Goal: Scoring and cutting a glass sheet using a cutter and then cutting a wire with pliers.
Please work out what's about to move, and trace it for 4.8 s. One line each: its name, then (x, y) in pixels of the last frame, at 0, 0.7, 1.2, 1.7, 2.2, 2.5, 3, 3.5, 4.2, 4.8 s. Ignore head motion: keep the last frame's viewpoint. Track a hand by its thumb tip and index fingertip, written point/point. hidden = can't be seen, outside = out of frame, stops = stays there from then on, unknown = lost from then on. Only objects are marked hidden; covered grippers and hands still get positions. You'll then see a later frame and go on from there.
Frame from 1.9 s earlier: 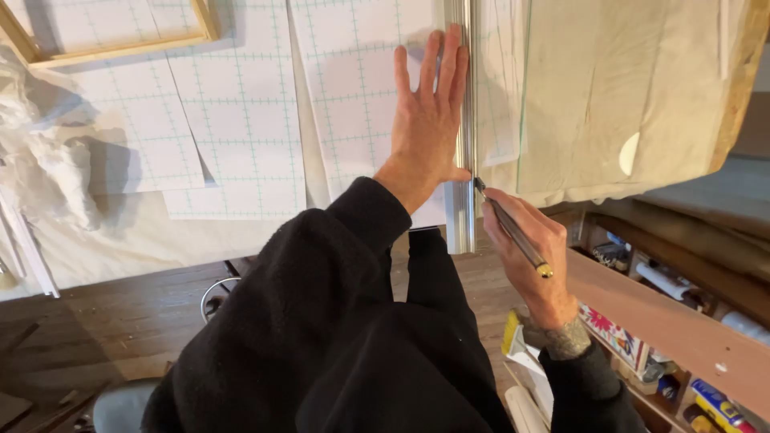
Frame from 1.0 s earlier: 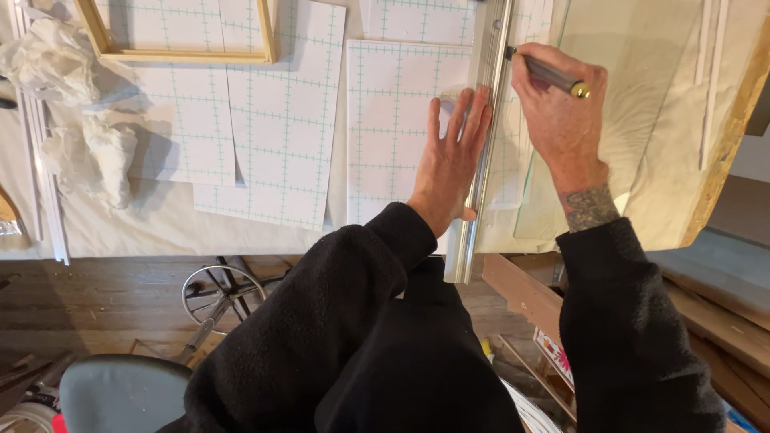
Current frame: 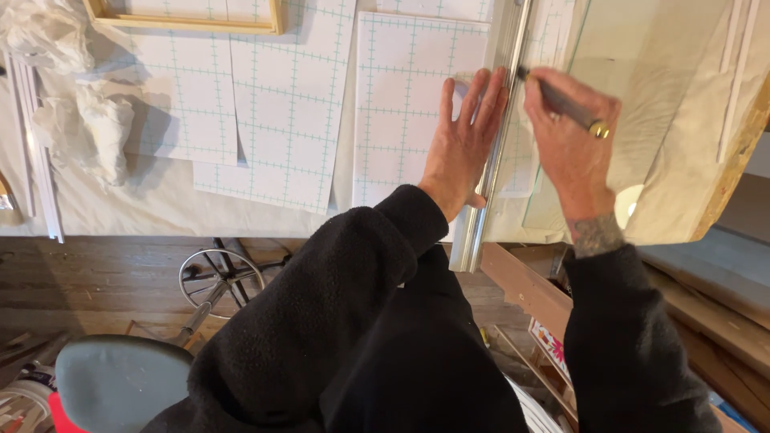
glass cutter with brass cap: (564, 103) (526, 335) (515, 310) (521, 259) (572, 63) (567, 76) (519, 338) (517, 315) (558, 151) (581, 67)
metal ruler: (492, 123) (491, 146) (488, 153) (489, 148) (494, 130) (492, 136) (489, 150) (491, 154) (499, 137) (498, 128)
right hand: (532, 84)/(533, 73) (501, 301)/(508, 287) (497, 280)/(505, 265) (501, 234)/(506, 221) (542, 51)/(541, 53) (534, 68)/(535, 71) (493, 312)/(498, 297) (497, 286)/(505, 272) (529, 131)/(530, 119) (539, 52)/(544, 53)

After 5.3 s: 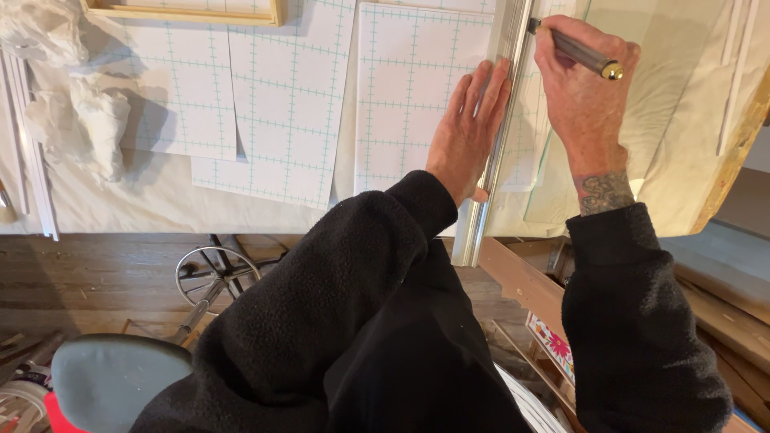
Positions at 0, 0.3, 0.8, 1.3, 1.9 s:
glass cutter with brass cap: (577, 49) (576, 46) (569, 55) (596, 79) (575, 91)
right hand: (549, 38)/(545, 33) (547, 34)/(546, 31) (535, 27)/(544, 33) (564, 51)/(564, 35) (551, 58)/(559, 44)

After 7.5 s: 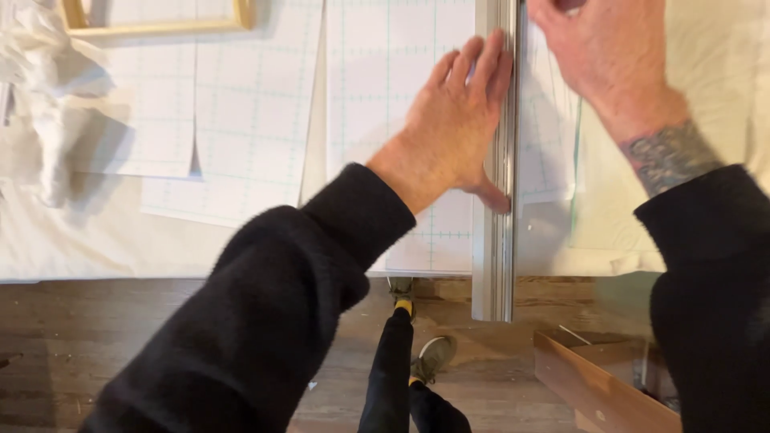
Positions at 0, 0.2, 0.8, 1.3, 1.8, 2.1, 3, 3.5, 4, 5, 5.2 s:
glass cutter with brass cap: hidden (585, 30) (563, 193) outside outside outside outside (519, 368) (520, 243) (536, 136) (531, 138)
metal ruler: (499, 126) (498, 142) (493, 174) (494, 202) (473, 208) (473, 214) (473, 213) (470, 208) (470, 189) stops
left hand: (502, 214)/(499, 49) (498, 247)/(499, 81) (489, 283)/(497, 128) (486, 285)/(486, 144) (474, 298)/(468, 153) (471, 294)/(467, 158) (470, 294)/(465, 157) (476, 297)/(467, 159) (468, 291)/(468, 161) stops
right hand: outside/(544, 5) (537, 23)/(537, 30) (518, 177)/(518, 163) (523, 417)/(534, 395) (515, 418)/(520, 394) (501, 404)/(510, 378) (493, 391)/(501, 358) (489, 329)/(496, 297) (488, 211)/(492, 186) (498, 117)/(500, 109) (500, 116)/(500, 110)

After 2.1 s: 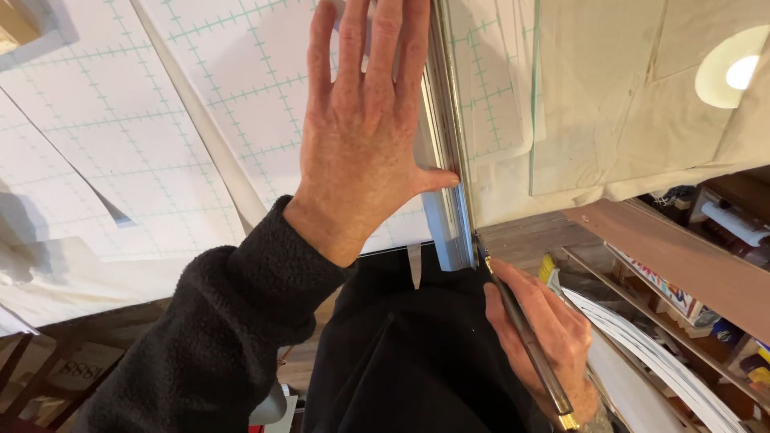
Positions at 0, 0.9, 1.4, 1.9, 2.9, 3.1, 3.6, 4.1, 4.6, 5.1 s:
glass cutter with brass cap: (526, 337) (516, 329) (505, 266) (499, 124) outside outside (511, 75) (510, 328) (522, 300) (504, 284)
metal ruler: (439, 78) (437, 77) (429, 65) (419, 25) (427, 43) (424, 38) (428, 55) (432, 64) (428, 75) (425, 64)
left hand: (452, 178)/outside (451, 177)/outside (459, 180)/outside (448, 176)/outside (447, 178)/outside (448, 177)/outside (449, 183)/outside (452, 173)/outside (456, 177)/outside (432, 212)/(364, 113)
right hand: (492, 284)/(500, 262) (482, 278)/(489, 248) (471, 226)/(476, 190) (453, 81)/(453, 38) outside outside (457, 33)/(457, 8) (486, 306)/(487, 283) (497, 272)/(493, 255) (466, 253)/(468, 236)

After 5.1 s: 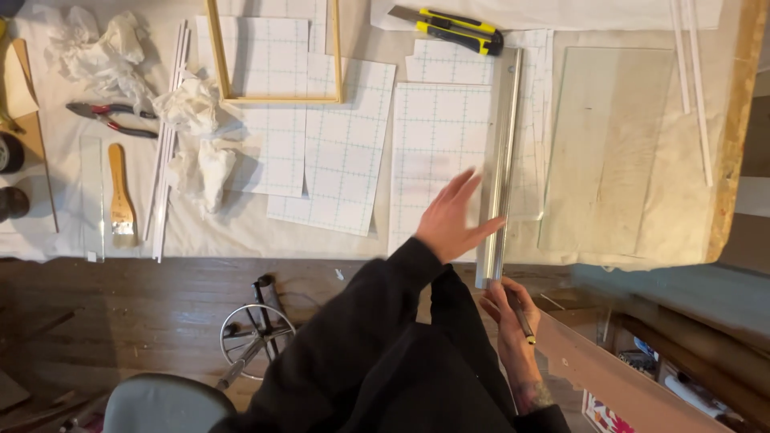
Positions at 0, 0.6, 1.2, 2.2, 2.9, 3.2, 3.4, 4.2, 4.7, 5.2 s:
glass cutter with brass cap: (521, 316) (600, 383) (682, 397) (697, 317) (747, 258) (701, 213) stops
metal ruler: (500, 166) (553, 209) (662, 234) (668, 168) (716, 178) (708, 188) stops
grid-lined paper sheet: (439, 162) (439, 162) (439, 162) (439, 162) (439, 162) (461, 179) (463, 176) (475, 173) (397, 238) (338, 233)
left hand: (502, 224)/(476, 172) (457, 250)/(449, 231) (541, 168)/(554, 152) (633, 81)/(656, 63) (396, 269)/(382, 263) (395, 262)/(379, 261) (397, 261)/(385, 260) (410, 237)/(387, 228) (332, 283)/(319, 267) (280, 215)/(252, 199)
right hand: (498, 288)/(498, 281) (567, 339)/(561, 327) (641, 355)/(634, 347) (652, 287)/(648, 278) (694, 272)/(705, 288) (676, 238)/(698, 256) (672, 231)/(704, 253) (589, 258)/(599, 267) (575, 263)/(583, 264) (548, 266)/(559, 265)

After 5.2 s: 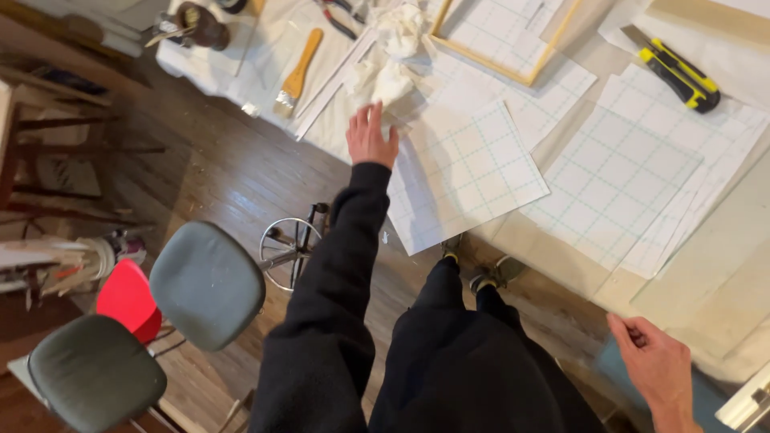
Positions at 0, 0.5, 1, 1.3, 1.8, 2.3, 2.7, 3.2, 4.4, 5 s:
crumpled white paper towel: (385, 87) (420, 226) (499, 262) (506, 261) (514, 262) (516, 264) (525, 269) (527, 265) (445, 260) (163, 220)
clear glass sheet: (610, 204) (610, 204) (601, 198) (598, 197) (584, 190) (582, 185) (578, 185) (579, 181) (456, 131) (139, 98)
red and black pliers: (339, 14) (339, 14) (339, 14) (339, 14) (339, 14) (339, 14) (339, 14) (339, 14) (339, 14) (359, 2)
left hand: (393, 132)/(380, 104) (416, 231)/(418, 234) (489, 267)/(496, 261) (491, 265)/(502, 260) (498, 267)/(509, 261) (505, 271)/(511, 257) (524, 275)/(524, 261) (527, 267)/(528, 258) (439, 289)/(441, 262) (196, 257)/(181, 233)
right hand: (614, 321)/(624, 326) (597, 340)/(605, 345) (566, 299)/(569, 288) (640, 176)/(636, 166) (638, 98)/(628, 112) (627, 103)/(619, 115) (609, 109)/(602, 115) (605, 109)/(604, 113) (727, 75)/(712, 81) (377, 35)/(392, 10)

